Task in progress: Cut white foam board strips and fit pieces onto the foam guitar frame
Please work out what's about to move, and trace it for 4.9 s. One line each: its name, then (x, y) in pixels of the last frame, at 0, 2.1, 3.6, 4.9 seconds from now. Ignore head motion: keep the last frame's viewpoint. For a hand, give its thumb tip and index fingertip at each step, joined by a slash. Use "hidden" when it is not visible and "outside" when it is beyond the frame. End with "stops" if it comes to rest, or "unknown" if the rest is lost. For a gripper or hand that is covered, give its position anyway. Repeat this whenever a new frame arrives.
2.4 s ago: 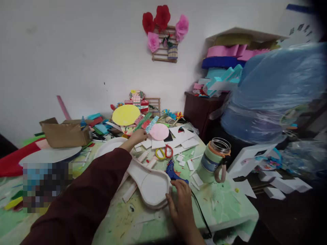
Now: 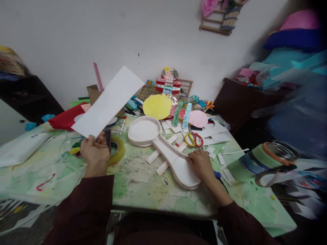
long white foam board strip: (108, 103) (155, 148) (169, 181) (159, 173)
white foam guitar frame: (165, 148) (187, 113) stops
blue hot glue gun: (217, 176) (205, 164) (213, 164) (213, 164)
left hand: (94, 134)/(91, 134) (127, 172)/(127, 168) (162, 185)/(173, 179) (163, 149)/(163, 144)
right hand: (188, 158)/(189, 161) (209, 173)/(210, 164) (189, 180)/(181, 172) (167, 190)/(166, 167)

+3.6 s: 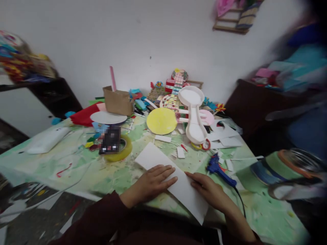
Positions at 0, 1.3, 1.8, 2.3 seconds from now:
long white foam board strip: (173, 181) (164, 172) stops
left hand: (166, 184)/(177, 180) (169, 149)/(169, 144) unknown
right hand: (193, 183)/(185, 174) (170, 190)/(171, 168) stops

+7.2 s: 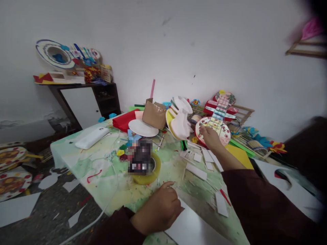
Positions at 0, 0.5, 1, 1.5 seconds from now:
left hand: (183, 207)/(176, 210) (183, 237)/(193, 216) outside/(193, 217) (182, 244)/(193, 218)
right hand: (201, 126)/(198, 132) (290, 232)/(294, 228) (248, 192)/(253, 194) (283, 227)/(286, 225)

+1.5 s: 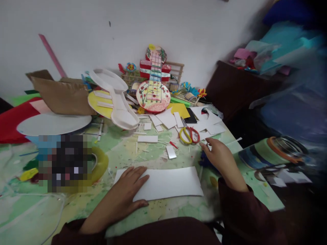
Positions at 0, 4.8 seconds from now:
long white foam board strip: (161, 183) (174, 172)
left hand: (145, 201)/(149, 178) (129, 176)/(125, 168)
right hand: (202, 144)/(204, 141) (206, 156)/(207, 158)

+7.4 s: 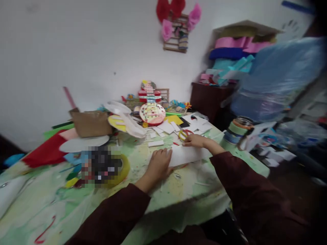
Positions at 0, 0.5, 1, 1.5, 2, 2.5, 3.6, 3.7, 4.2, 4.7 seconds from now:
long white foam board strip: (183, 156) (167, 159) stops
white foam offcut: (167, 127) (167, 127) (167, 127) (167, 127) (167, 127) (163, 125) (158, 137) (160, 130) stops
left hand: (172, 167)/(171, 149) (174, 167)/(167, 155) (174, 164)/(169, 150) (175, 163)/(172, 151) (175, 164)/(172, 153) (174, 165)/(172, 153) (176, 166)/(173, 153) (176, 166)/(173, 153) (176, 165)/(172, 151) (175, 166)/(170, 157)
right hand: (182, 144)/(185, 146) (167, 145)/(170, 148) (171, 141)/(173, 145) (173, 140)/(175, 144) (175, 137)/(174, 141) (160, 130)/(165, 122) (165, 144)/(160, 141) (167, 136)/(163, 136) (146, 138)/(145, 139) (144, 137)/(144, 135)

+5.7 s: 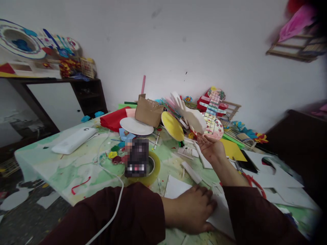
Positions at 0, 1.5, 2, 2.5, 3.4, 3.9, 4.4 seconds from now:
white foam guitar frame: (187, 114) (182, 122) stops
green utility knife: hidden (179, 137) (188, 149) (201, 159) (228, 180) (225, 186) (218, 186)
right hand: (205, 138)/(204, 133) (180, 143)/(184, 139) (197, 148)/(201, 155) unknown

